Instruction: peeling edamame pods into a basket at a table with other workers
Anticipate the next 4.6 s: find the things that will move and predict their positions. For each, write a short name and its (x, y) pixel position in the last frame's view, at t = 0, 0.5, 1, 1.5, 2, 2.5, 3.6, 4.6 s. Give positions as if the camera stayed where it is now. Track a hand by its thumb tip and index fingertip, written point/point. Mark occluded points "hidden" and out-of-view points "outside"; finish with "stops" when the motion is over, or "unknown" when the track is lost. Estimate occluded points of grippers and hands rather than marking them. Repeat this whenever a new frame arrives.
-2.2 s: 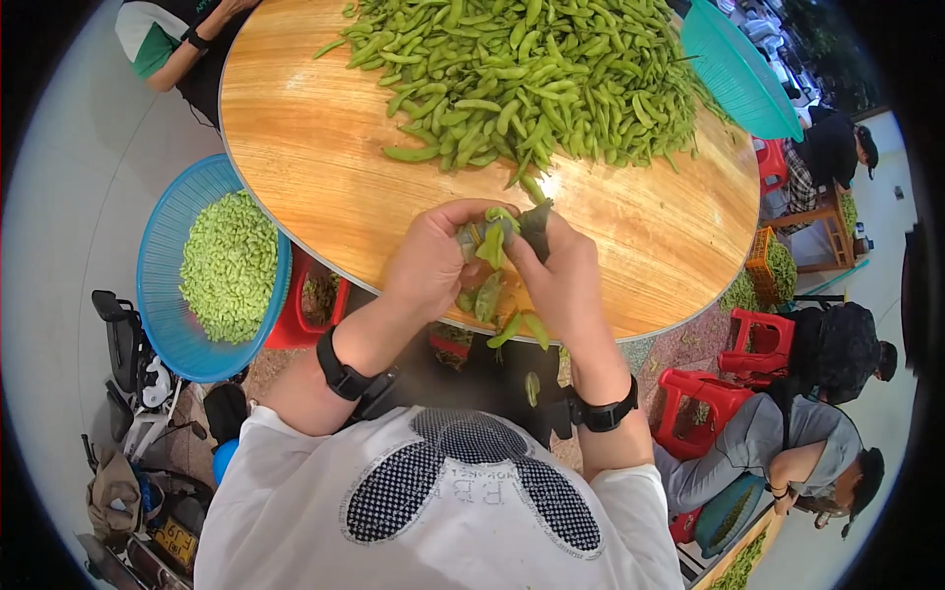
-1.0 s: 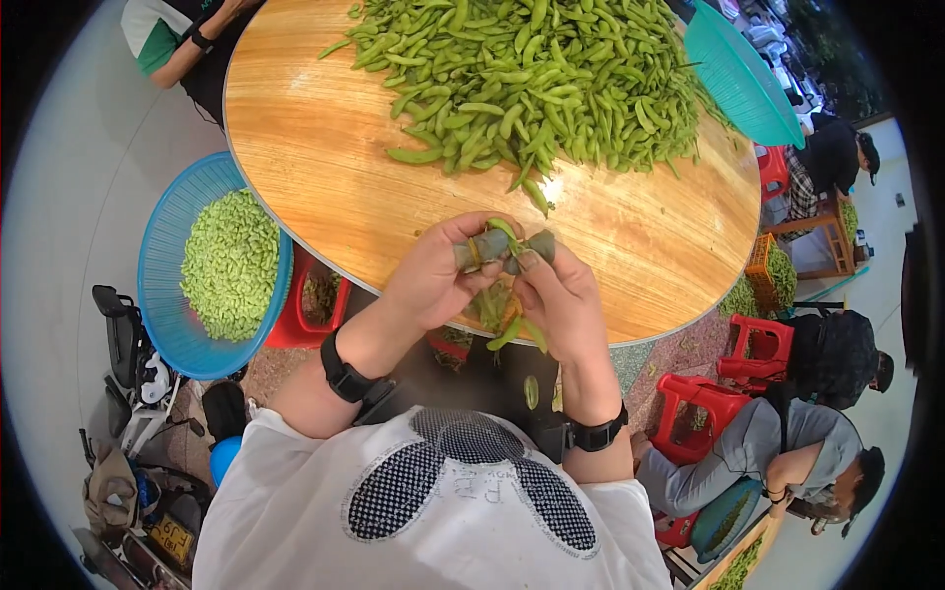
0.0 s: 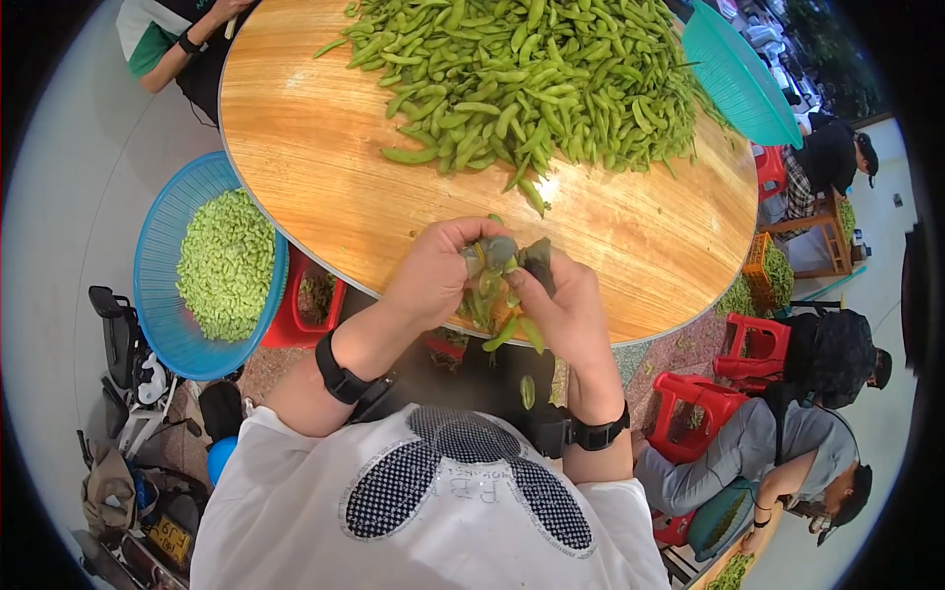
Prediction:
small dark peeling blade: (537, 268) (546, 267) (537, 265) (563, 249) (549, 234) (526, 286) hidden (536, 294)
green edamame pod: hidden hidden hidden hidden (510, 246) (504, 256) (474, 208) hidden
green edamame pod: hidden hidden hidden hidden hidden hidden (521, 169) (508, 244)
left hand: (505, 251)/(510, 243) (505, 259)/(512, 245) (496, 253)/(502, 242) (479, 276)/(508, 250) (505, 276)/(523, 234) (495, 241)/(498, 227) (461, 211)/(480, 185) (487, 232)/(490, 213)
right hand: (516, 271)/(521, 281) (526, 278)/(527, 281) (516, 272)/(527, 271) (545, 256)/(553, 255) (527, 240)/(536, 241) (525, 263)/(516, 284) (500, 195)/(511, 214) (533, 262)/(510, 265)

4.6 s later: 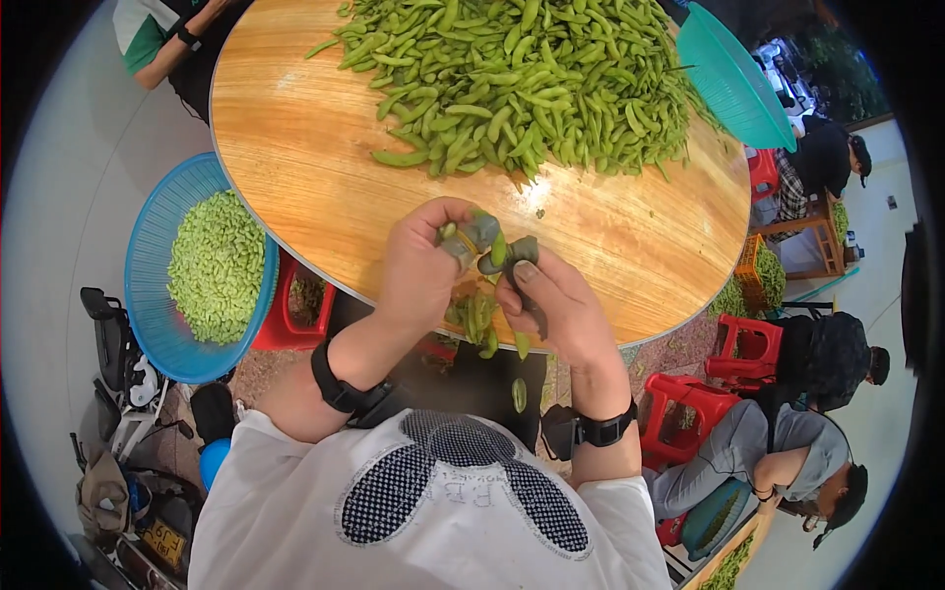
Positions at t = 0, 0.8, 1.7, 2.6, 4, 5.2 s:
small dark peeling blade: (526, 298) (563, 186) (536, 300) (547, 259) (552, 250) hidden
green edamame pod: (498, 248) (480, 282) hidden hidden hidden hidden
left hand: (477, 236)/(480, 217) (495, 280)/(500, 280) (509, 229)/(504, 221) (517, 257)/(518, 233) (484, 267)/(493, 238) (182, 234)/(174, 213)
right hand: (523, 267)/(499, 269) (542, 185)/(555, 188) (536, 267)/(522, 291) (533, 260)/(529, 263) (528, 251)/(525, 241) (560, 189)/(576, 187)

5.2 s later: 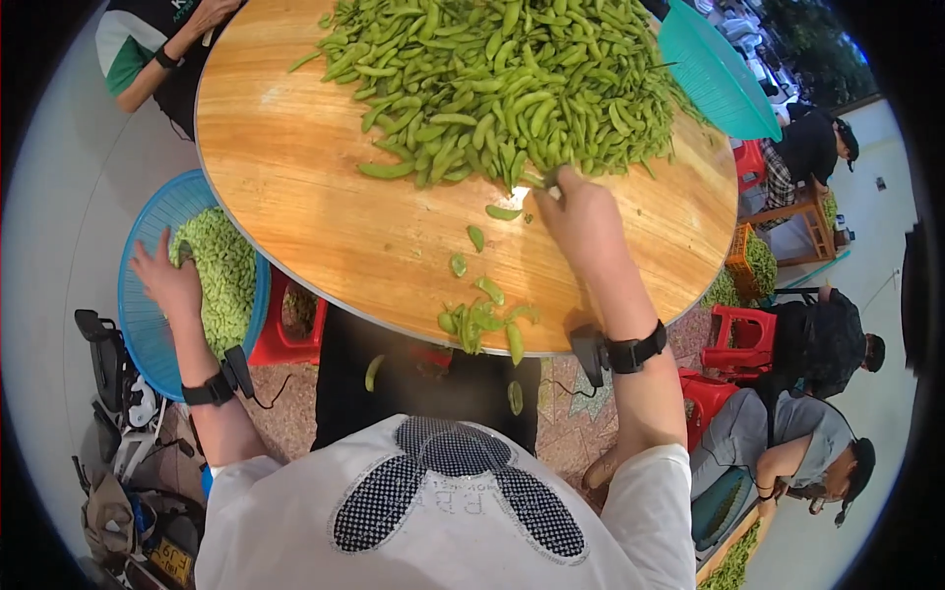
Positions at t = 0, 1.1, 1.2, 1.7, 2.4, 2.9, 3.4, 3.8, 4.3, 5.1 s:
small dark peeling blade: hidden (503, 268) (503, 272) (514, 262) (511, 264) (514, 260) (517, 256) (534, 194) (523, 208) hidden
green edamame pod: (534, 180) (490, 263) (487, 265) (485, 259) (484, 250) (476, 247) (468, 244) hidden hidden hidden
left hand: (173, 253)/(164, 232) (482, 247)/(486, 235) (477, 249)/(486, 245) (480, 278)/(493, 234) (467, 300)/(490, 232) (470, 301)/(516, 279) (440, 228)/(458, 213) (400, 225)/(428, 218) (393, 164)/(400, 153) (352, 203)/(360, 189)
right hand: (548, 193)/(564, 189) (500, 269)/(497, 284) (503, 272)/(495, 285) (502, 263)/(496, 263) (485, 270)/(488, 267) (511, 263)/(506, 255) (497, 265)/(490, 259) (506, 207)/(522, 202) (514, 218)/(533, 214) (420, 193)/(423, 186)

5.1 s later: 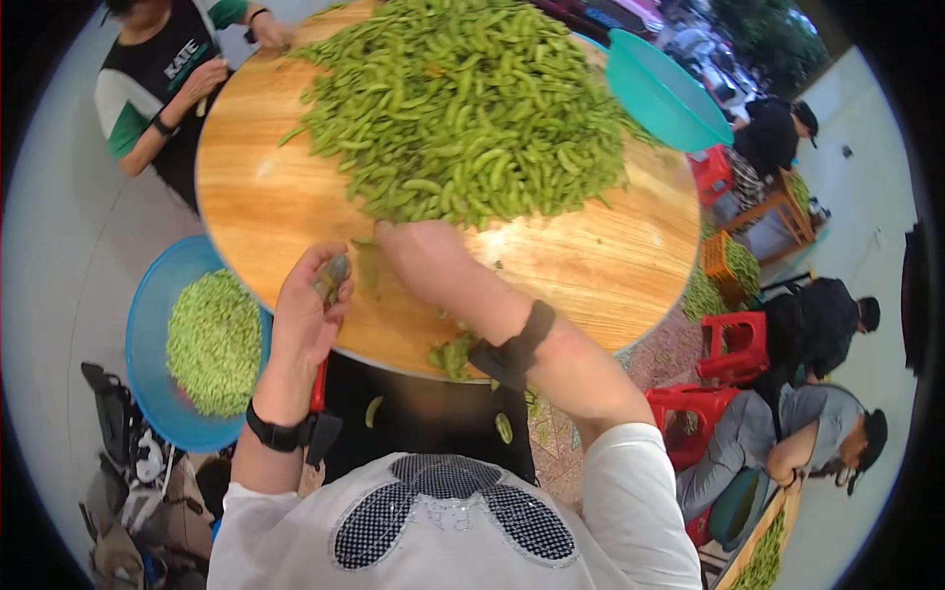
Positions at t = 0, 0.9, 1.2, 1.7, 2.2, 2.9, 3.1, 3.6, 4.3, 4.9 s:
small dark peeling blade: hidden (459, 329) (479, 314) (492, 295) (513, 290) (548, 281) (536, 280) (512, 278) (485, 276) (506, 310)
long curved edamame pod: hidden (434, 312) (443, 312) (451, 283) (479, 328) (491, 311) (470, 315) (443, 402) hidden hidden
left hand: (344, 262)/(349, 250) (422, 306)/(427, 292) (453, 304)/(451, 283) (443, 297)/(457, 260) (467, 337)/(485, 289) (428, 325)/(437, 302) (430, 335)/(438, 308) (353, 309)/(368, 284) (408, 320)/(426, 291) (465, 306)/(474, 284)
right hand: (401, 250)/(403, 244) (453, 320)/(447, 337) (462, 309)/(464, 306) (477, 287)/(469, 290) (483, 288)/(479, 291) (515, 280)/(513, 259) (456, 311)/(455, 295) (459, 328)/(457, 309) (481, 288)/(495, 279) (504, 303)/(493, 307)

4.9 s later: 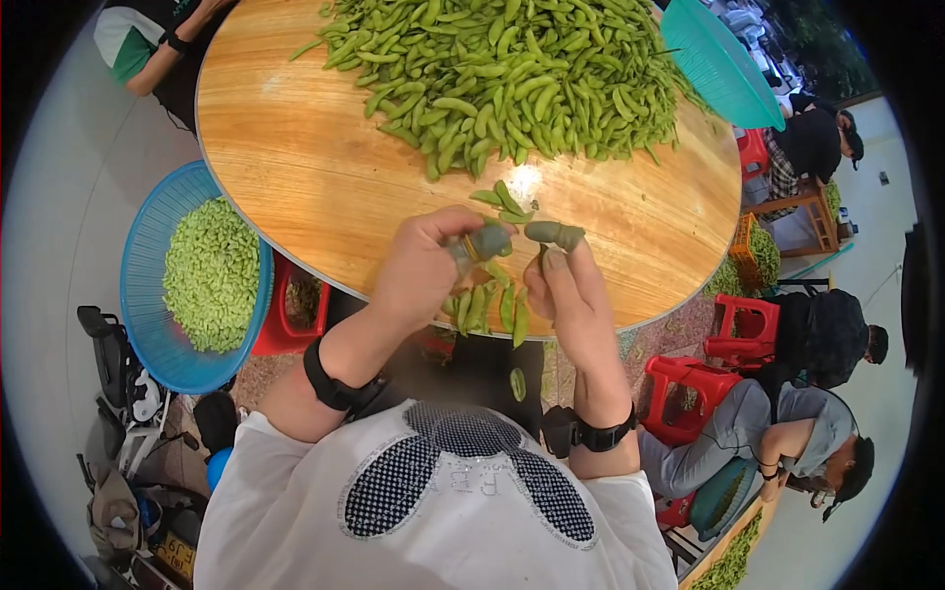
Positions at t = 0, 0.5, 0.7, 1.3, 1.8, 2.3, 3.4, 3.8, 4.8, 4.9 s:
small dark peeling blade: (542, 260) (516, 306) (512, 295) (525, 263) hidden hidden (518, 303) (514, 304) (535, 260) (530, 261)
green edamame pod: (509, 224) (489, 255) (493, 260) (518, 230) (514, 292) (508, 360) hidden hidden hidden hidden
green edamame pod: hidden hidden hidden hidden hidden hidden (495, 262) (494, 276) (497, 296) (498, 297)
left hand: (495, 250)/(507, 225) (481, 245)/(484, 235) (479, 257)/(490, 245) (508, 248)/(525, 216) (489, 288)/(530, 247) (397, 254)/(406, 241) (482, 262)/(494, 246) (493, 274)/(498, 271) (477, 288)/(503, 250) (475, 298)/(510, 263)
right hand: (541, 253)/(527, 255) (516, 278)/(493, 287) (511, 277)/(494, 287) (533, 249)/(514, 249) (527, 260)/(517, 268) (527, 284)/(523, 288) (518, 277)/(499, 288) (515, 276)/(503, 294) (516, 259)/(518, 275) (518, 256)/(521, 273)

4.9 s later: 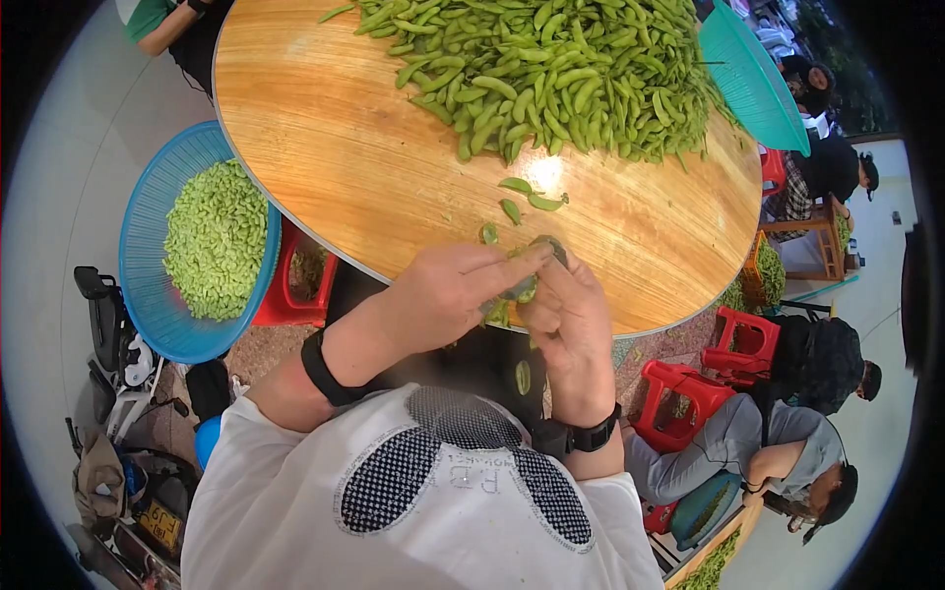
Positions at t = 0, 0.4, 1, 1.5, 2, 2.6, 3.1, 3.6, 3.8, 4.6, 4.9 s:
small dark peeling blade: (558, 255) (548, 257) (534, 259) (538, 236) (584, 206) (568, 159) (576, 189) (564, 207) (558, 216) (535, 248) (531, 227)
green edamame pod: (521, 289) (530, 264) (493, 259) (457, 213) hidden hidden hidden hidden hidden hidden hidden
green edamame pod: hidden hidden hidden hidden hidden hidden (539, 181) (508, 229) (499, 236) (507, 233) (472, 223)
left hand: (496, 288)/(539, 256) (505, 268)/(530, 238) (478, 261)/(485, 245) (437, 226)/(454, 205) (483, 250)/(503, 235) (513, 281)/(544, 266) (521, 248)/(533, 202) (506, 212)/(511, 205) (498, 221)/(500, 214) (494, 259)/(518, 218) (459, 245)/(497, 211)
right hand: (546, 249)/(547, 267) (559, 235)/(553, 250) (505, 256)/(511, 259) (506, 266)/(523, 258) (546, 214)/(561, 202) (549, 158)/(571, 158) (555, 194)/(568, 197) (529, 240)/(517, 255) (523, 245)/(517, 265) (522, 252)/(528, 251) (521, 234)/(532, 228)

